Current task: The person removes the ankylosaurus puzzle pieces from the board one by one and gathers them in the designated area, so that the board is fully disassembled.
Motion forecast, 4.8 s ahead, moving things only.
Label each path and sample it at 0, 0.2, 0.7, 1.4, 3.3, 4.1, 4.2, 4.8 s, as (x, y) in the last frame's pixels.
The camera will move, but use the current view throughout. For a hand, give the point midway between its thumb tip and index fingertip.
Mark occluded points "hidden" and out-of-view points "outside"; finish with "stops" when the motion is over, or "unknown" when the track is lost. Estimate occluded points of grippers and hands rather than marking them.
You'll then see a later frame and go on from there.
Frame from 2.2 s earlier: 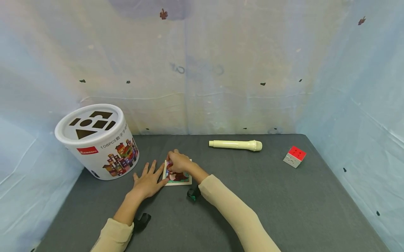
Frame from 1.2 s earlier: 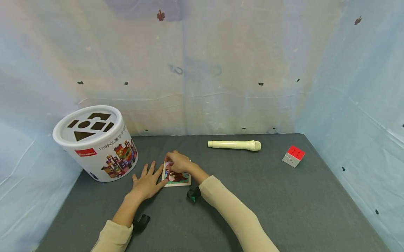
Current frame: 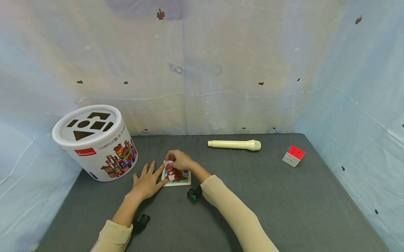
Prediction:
pink-purple and brown corner puzzle piece: (169, 165) (170, 164) (172, 161) (187, 158) (196, 162) stops
right hand: (165, 164) (165, 163) (167, 160) (182, 157) (191, 163) stops

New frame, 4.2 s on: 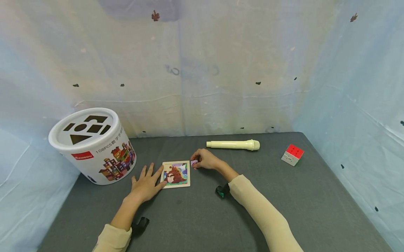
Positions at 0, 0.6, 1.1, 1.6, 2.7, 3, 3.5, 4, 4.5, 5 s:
right hand: (189, 165) (189, 165) (189, 165) (189, 165) (190, 165) (184, 164) (172, 169) (169, 171) stops

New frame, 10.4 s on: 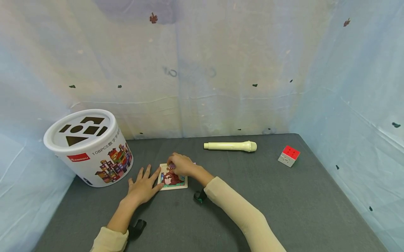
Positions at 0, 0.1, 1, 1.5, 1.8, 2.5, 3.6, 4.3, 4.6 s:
purple and brown edge puzzle piece: (172, 167) (172, 167) (172, 167) (173, 165) (175, 162) (198, 163) (204, 165) stops
right hand: (165, 169) (165, 169) (166, 166) (165, 165) (168, 161) (190, 159) (198, 164) stops

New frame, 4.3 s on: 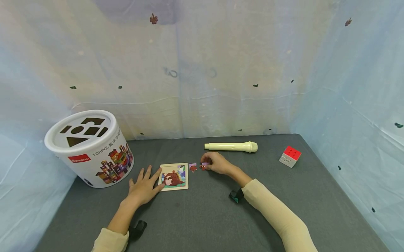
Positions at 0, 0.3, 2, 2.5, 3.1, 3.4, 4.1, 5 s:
right hand: (200, 166) (200, 166) (200, 167) (193, 165) (175, 171) stops

